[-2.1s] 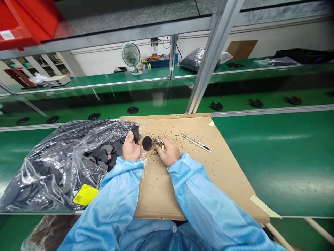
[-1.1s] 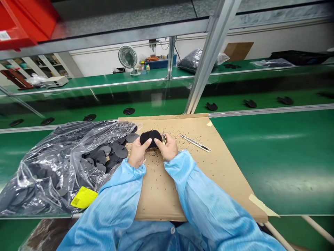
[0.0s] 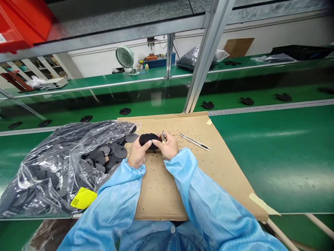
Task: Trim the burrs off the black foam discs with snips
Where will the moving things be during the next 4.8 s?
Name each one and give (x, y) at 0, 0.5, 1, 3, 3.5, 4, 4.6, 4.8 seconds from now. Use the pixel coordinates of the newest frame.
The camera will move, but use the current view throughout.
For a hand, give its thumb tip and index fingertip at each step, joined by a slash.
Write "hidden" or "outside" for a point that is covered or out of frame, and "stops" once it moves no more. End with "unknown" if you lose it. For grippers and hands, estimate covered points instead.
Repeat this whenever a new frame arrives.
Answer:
metal snips: (163, 137) (156, 143) (155, 145) hidden hidden (169, 136) (169, 140) (165, 144)
black notched oval pad: (149, 140) (147, 140) (147, 142) (135, 112) stops
black notched oval pad: (208, 105) (208, 105) (208, 105) hidden hidden (157, 140) (147, 135) (144, 136)
left hand: (151, 141)/(149, 136) (147, 137)/(149, 139) (147, 137)/(148, 140) (163, 147)/(164, 141) unknown
right hand: (152, 140)/(156, 138) (152, 142)/(148, 141) (151, 144)/(147, 144) unknown

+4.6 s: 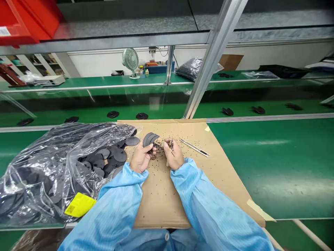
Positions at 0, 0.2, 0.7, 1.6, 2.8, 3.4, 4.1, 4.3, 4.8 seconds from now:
metal snips: (171, 145) (166, 149) (158, 149) (158, 150) (153, 155) (154, 156) (176, 145) (179, 141) (161, 135)
black notched oval pad: (150, 139) (149, 140) (149, 141) (149, 141) (152, 149) (155, 152) (152, 142) (149, 146) (143, 147)
left hand: (154, 144)/(150, 140) (150, 141)/(147, 142) (147, 142)/(148, 143) (148, 142)/(148, 143) (148, 142)/(150, 140) (150, 144)/(152, 142) (150, 140)/(145, 140) (154, 142)/(147, 140) unknown
right hand: (165, 143)/(165, 141) (159, 151)/(163, 139) (157, 153)/(157, 145) (161, 154)/(156, 147) (153, 159)/(151, 152) (158, 159)/(153, 154) (167, 143)/(166, 139) (170, 141)/(171, 137) (134, 142)/(133, 138)

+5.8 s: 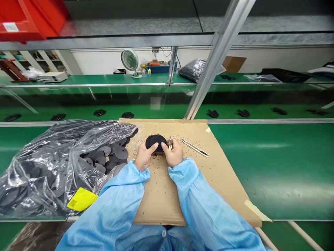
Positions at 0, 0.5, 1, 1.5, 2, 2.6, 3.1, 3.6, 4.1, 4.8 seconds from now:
metal snips: (170, 143) (169, 143) (172, 143) (165, 147) (164, 149) (178, 143) (179, 143) (180, 142) (185, 140) (191, 140)
black notched oval pad: (155, 144) (151, 144) (152, 145) (150, 144) (151, 145) (143, 131) (145, 115) stops
small black foam disc: hidden hidden hidden hidden hidden hidden hidden hidden (140, 146) (148, 148)
left hand: (159, 143)/(157, 138) (159, 144)/(158, 139) (161, 146)/(159, 141) (154, 141)/(155, 142) (155, 142)/(158, 143) (154, 129)/(150, 124) (154, 125)/(152, 119) (152, 200)/(141, 167) (166, 159)/(155, 141) (174, 206)/(168, 169)
right hand: (163, 143)/(165, 143) (160, 144)/(162, 141) (160, 145)/(164, 142) (160, 147)/(157, 144) (161, 147)/(157, 146) (172, 139)/(170, 141) (175, 138)/(172, 141) (176, 136)/(175, 139) (181, 135)/(179, 137) (187, 134)/(185, 136)

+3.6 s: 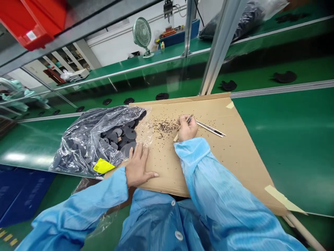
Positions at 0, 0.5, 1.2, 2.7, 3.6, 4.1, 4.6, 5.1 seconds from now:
metal snips: (187, 121) (193, 119) (200, 118) (185, 122) (190, 115) stops
black notched oval pad: (228, 86) (228, 86) (228, 86) (228, 86) (228, 86) (228, 86) (200, 99) (173, 112)
small black foam disc: hidden (146, 128) (150, 129) (150, 128) (155, 133) stops
left hand: (157, 174)/(148, 146) (173, 139)/(162, 123) (175, 180)/(171, 148) (152, 130)/(151, 126) (150, 126)/(152, 126) (154, 128)/(156, 128) (155, 129)/(157, 127) (158, 128)/(158, 123)
right hand: (182, 115)/(181, 118) (187, 114)/(186, 116) (195, 111)/(193, 115) (175, 118)/(182, 117) (184, 111)/(186, 108) (220, 77)/(221, 76) unknown

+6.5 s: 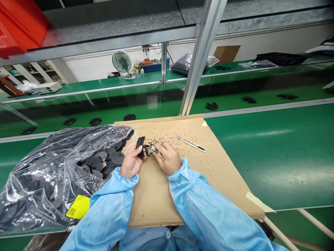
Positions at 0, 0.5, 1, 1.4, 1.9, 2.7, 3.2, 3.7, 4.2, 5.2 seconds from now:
metal snips: (154, 149) (154, 149) (155, 149) (156, 152) (161, 147) (149, 157) (150, 159) (157, 149) (155, 149) (158, 145)
black notched oval pad: (140, 145) (139, 144) (139, 144) (140, 144) (139, 142) (141, 154) (143, 155) (141, 152) (130, 139) (138, 145)
left hand: (143, 147)/(141, 141) (143, 146)/(141, 141) (143, 146)/(139, 138) (143, 146)/(141, 138) (140, 143)/(138, 141) (143, 148)/(145, 143) (144, 148)/(146, 144) (142, 145)/(142, 142) (133, 141)/(129, 141) (145, 146)/(141, 139)
right hand: (154, 152)/(153, 146) (158, 152)/(154, 146) (156, 153)/(153, 148) (153, 156)/(149, 151) (154, 151)/(153, 146) (150, 161)/(147, 155) (154, 162)/(148, 157) (154, 154)/(151, 151) (154, 151)/(152, 146) (150, 140)/(152, 143)

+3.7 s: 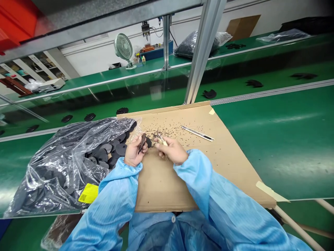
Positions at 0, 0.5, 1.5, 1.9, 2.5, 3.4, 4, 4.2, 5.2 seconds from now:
metal snips: (160, 140) (159, 140) (161, 136) (159, 134) (160, 132) (154, 141) (162, 135) (173, 128) (185, 125)
black notched oval pad: (142, 143) (133, 130) (140, 136) (144, 138) (145, 139) (145, 139) (143, 138) (142, 137) (144, 106)
left hand: (144, 137)/(145, 133) (136, 133)/(131, 133) (148, 138)/(143, 130) (148, 137)/(144, 131) (149, 139)/(148, 134) (145, 139)/(145, 137) (143, 137)/(142, 131) (144, 136)/(140, 130) (160, 106)/(159, 103)
right hand: (157, 144)/(154, 142) (157, 142)/(156, 138) (153, 131)/(155, 134) (152, 137)/(154, 136) (147, 139)/(153, 136) (149, 140)/(146, 139) (154, 134)/(153, 132) (165, 127)/(165, 126) (178, 123)/(177, 123)

